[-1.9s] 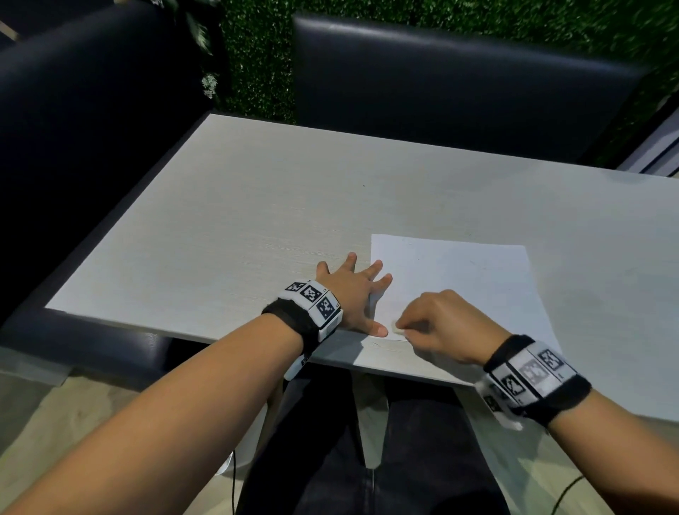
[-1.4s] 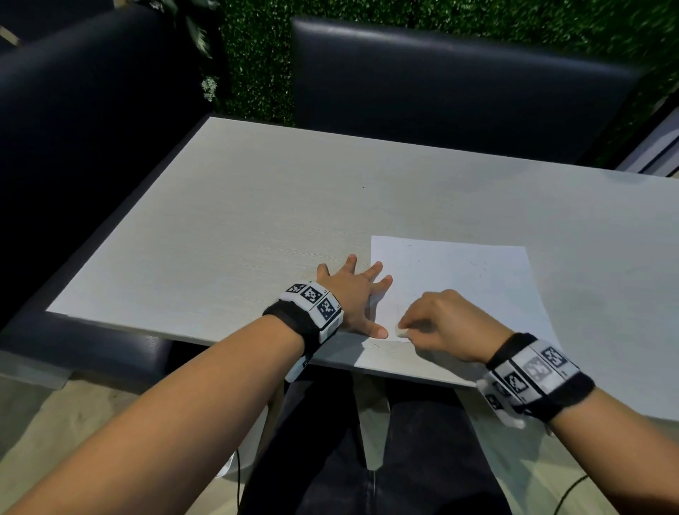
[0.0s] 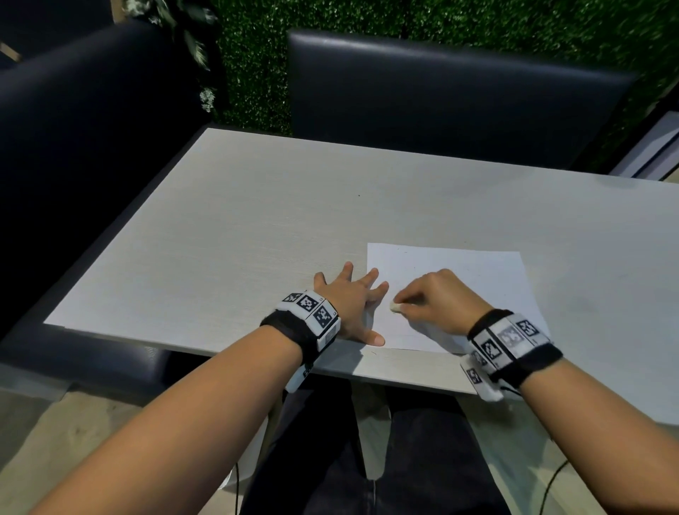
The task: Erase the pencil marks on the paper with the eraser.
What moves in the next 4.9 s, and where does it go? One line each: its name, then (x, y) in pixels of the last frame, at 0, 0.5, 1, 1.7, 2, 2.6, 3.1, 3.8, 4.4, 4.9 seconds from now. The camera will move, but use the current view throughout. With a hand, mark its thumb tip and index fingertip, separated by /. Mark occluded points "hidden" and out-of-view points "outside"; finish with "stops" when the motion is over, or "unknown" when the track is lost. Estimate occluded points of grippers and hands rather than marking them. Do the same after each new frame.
small white eraser: (396, 307) (402, 318) (406, 340) (410, 339) (412, 326) (412, 312) (419, 308) (414, 328) (421, 324) (420, 349)
left hand: (382, 343)/(386, 283) (382, 343)/(386, 282) (382, 343)/(386, 282) (397, 341)/(407, 291) (396, 340)/(405, 288) (395, 341)/(407, 288) (393, 340)/(407, 289) (394, 341)/(409, 290) (393, 343)/(414, 292) (393, 344)/(414, 292)
right hand: (395, 304)/(393, 304) (409, 317)/(401, 314) (411, 338)/(403, 334) (416, 339)/(408, 336) (419, 326)/(409, 322) (415, 310)/(410, 307) (420, 306)/(417, 303) (419, 326)/(413, 322) (427, 323)/(420, 320) (425, 348)/(418, 343)

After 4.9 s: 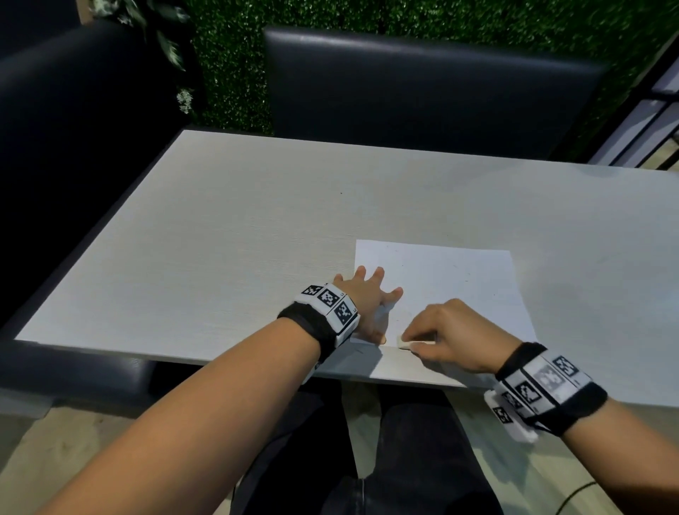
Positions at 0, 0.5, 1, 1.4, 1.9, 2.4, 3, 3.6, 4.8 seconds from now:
small white eraser: (404, 344) (410, 314) (413, 304) (415, 303) (414, 314) (411, 334) (413, 309) (415, 342) (409, 319)
left hand: (378, 341)/(398, 288) (390, 332)/(396, 292) stops
right hand: (409, 343)/(402, 339) (410, 313)/(407, 312) (412, 302)/(409, 300) (415, 302)/(412, 302) (421, 312)/(412, 309) (412, 330)/(408, 329) (416, 306)/(411, 306) (423, 344)/(413, 337) (410, 319)/(405, 316)

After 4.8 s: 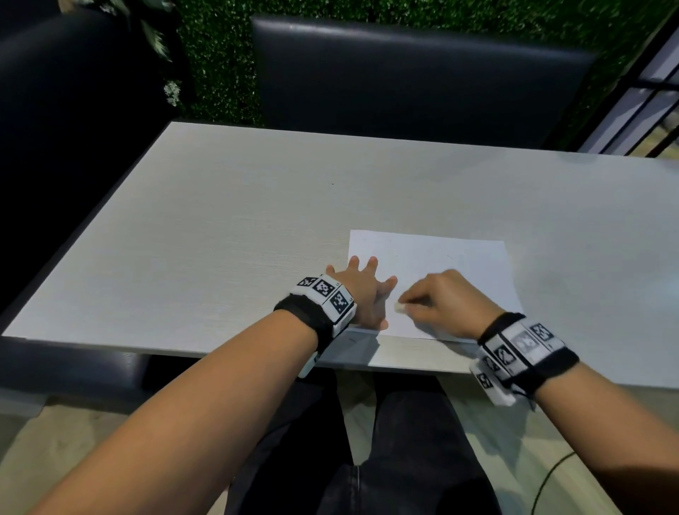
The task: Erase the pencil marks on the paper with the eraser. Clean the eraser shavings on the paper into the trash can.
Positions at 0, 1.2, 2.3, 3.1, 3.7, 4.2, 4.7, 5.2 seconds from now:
white sheet of paper: (433, 285) (433, 285) (398, 276) outside (154, 470) (168, 453) (166, 461) (155, 462)
left hand: (382, 326)/(392, 277) (386, 291)/(377, 251) (318, 256)/(314, 266) outside outside outside outside outside
right hand: (402, 307)/(397, 304) (563, 281)/(566, 271) (472, 257)/(475, 271) (143, 426)/(149, 428) (195, 400)/(194, 399) outside outside (126, 507)/(140, 514)

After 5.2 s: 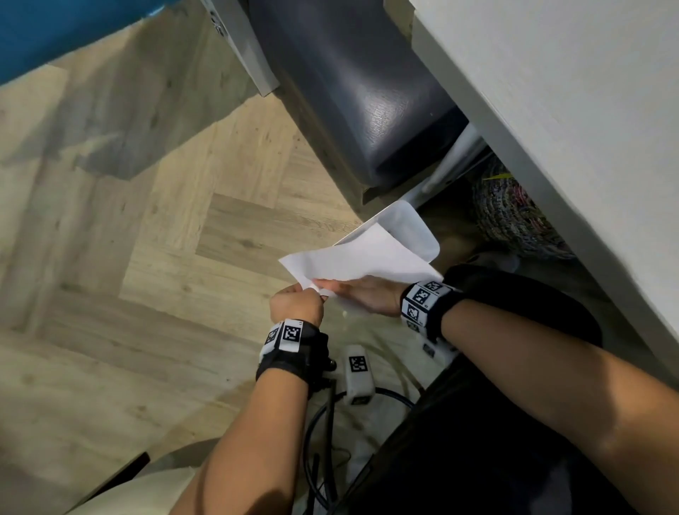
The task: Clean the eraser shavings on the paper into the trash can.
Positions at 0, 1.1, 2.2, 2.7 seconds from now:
white sheet of paper: (359, 263) (333, 274) outside outside
left hand: (314, 294)/(313, 287) (314, 277)/(315, 272) outside outside
right hand: (325, 284)/(321, 287) (353, 270)/(364, 294) outside outside

